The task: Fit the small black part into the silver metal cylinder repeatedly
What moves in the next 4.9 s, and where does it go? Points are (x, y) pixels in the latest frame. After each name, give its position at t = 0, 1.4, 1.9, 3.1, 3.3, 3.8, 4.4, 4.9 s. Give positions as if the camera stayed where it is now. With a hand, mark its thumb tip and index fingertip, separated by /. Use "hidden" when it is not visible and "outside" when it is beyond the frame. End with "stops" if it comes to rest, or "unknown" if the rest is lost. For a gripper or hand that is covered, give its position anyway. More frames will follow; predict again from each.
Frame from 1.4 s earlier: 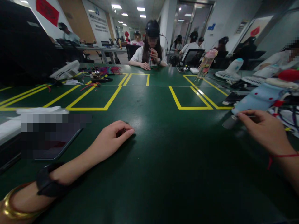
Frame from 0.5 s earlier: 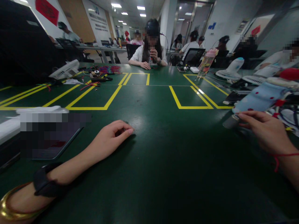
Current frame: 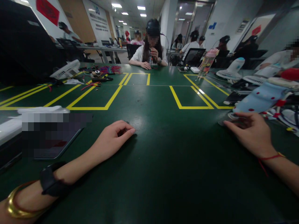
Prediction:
silver metal cylinder: (228, 120) (164, 129) (214, 118) (233, 123) (233, 123) (233, 123) (234, 123) (167, 128)
small black part: hidden (159, 135) (157, 134) (235, 115) (238, 116) (238, 116) (205, 119) (168, 123)
left hand: (135, 131)/(134, 132) (157, 135)/(156, 134) (138, 130)/(138, 126) (138, 133)/(137, 130) stops
right hand: (224, 124)/(233, 114) (164, 137)/(162, 122) (211, 122)/(216, 112) (239, 116)/(239, 116) (240, 115)/(242, 116) (240, 117)/(244, 116) (236, 126)/(243, 118) (171, 134)/(170, 122)

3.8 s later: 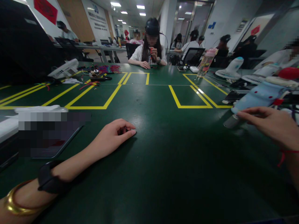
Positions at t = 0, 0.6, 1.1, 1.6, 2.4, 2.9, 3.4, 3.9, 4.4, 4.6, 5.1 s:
silver metal cylinder: (231, 122) (232, 121) (165, 127) (162, 127) (162, 128) (206, 114) (215, 115) (224, 116) (232, 117) stops
small black part: (236, 115) (204, 118) (167, 122) (162, 123) (158, 134) (155, 133) (155, 133) (155, 133) (155, 133) (155, 133) (193, 108)
left hand: (136, 132)/(135, 130) (136, 132)/(135, 130) (135, 130)/(134, 130) (160, 123)/(160, 121) (156, 133)/(155, 132) (154, 135)/(153, 128) (126, 124)/(127, 123) (129, 125)/(129, 126) stops
right hand: (238, 115)/(242, 114) (233, 125)/(240, 117) (169, 132)/(169, 120) (161, 137)/(163, 119) (162, 136)/(161, 122) (206, 119)/(211, 108) (204, 124)/(208, 113) (196, 116)/(194, 112) (241, 108)/(240, 100) (207, 116)/(207, 107) (197, 109)/(196, 109)

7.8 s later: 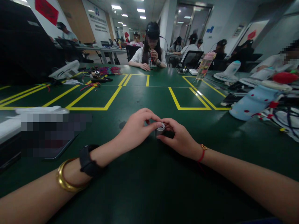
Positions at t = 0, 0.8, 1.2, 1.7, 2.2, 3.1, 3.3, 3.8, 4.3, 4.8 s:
silver metal cylinder: (160, 129) (201, 116) (237, 122) (237, 122) (237, 122) (237, 122) (237, 122) (185, 126) (159, 130) (161, 129)
small black part: (162, 124) (156, 134) (156, 134) (157, 132) (242, 117) hidden hidden hidden hidden (156, 119)
left hand: (160, 122)/(160, 122) (138, 128)/(138, 125) (135, 131)/(135, 129) (133, 131)/(134, 131) (134, 132)/(135, 132) (134, 133)/(134, 132) (134, 133)/(134, 132) (134, 132)/(134, 133) (144, 130)/(145, 127) (157, 120)/(156, 120)
right hand: (160, 137)/(158, 123) (199, 121)/(202, 110) (231, 122)/(247, 110) (160, 130)/(159, 131) (245, 118)/(250, 117) (239, 120)/(243, 114) (233, 125)/(243, 115) (188, 132)/(190, 118) (162, 139)/(158, 126) (161, 138)/(159, 124)

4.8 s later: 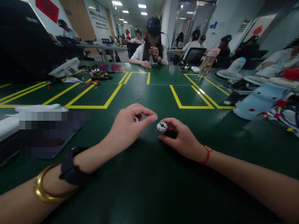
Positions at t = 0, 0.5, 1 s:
silver metal cylinder: (162, 129) (163, 129) (231, 119)
small black part: (157, 118) (157, 136) (155, 135)
left hand: (157, 119)/(156, 119) (157, 135)/(156, 130) (133, 126)/(135, 126)
right hand: (162, 138)/(160, 124) (165, 136)/(162, 119) (226, 120)/(235, 111)

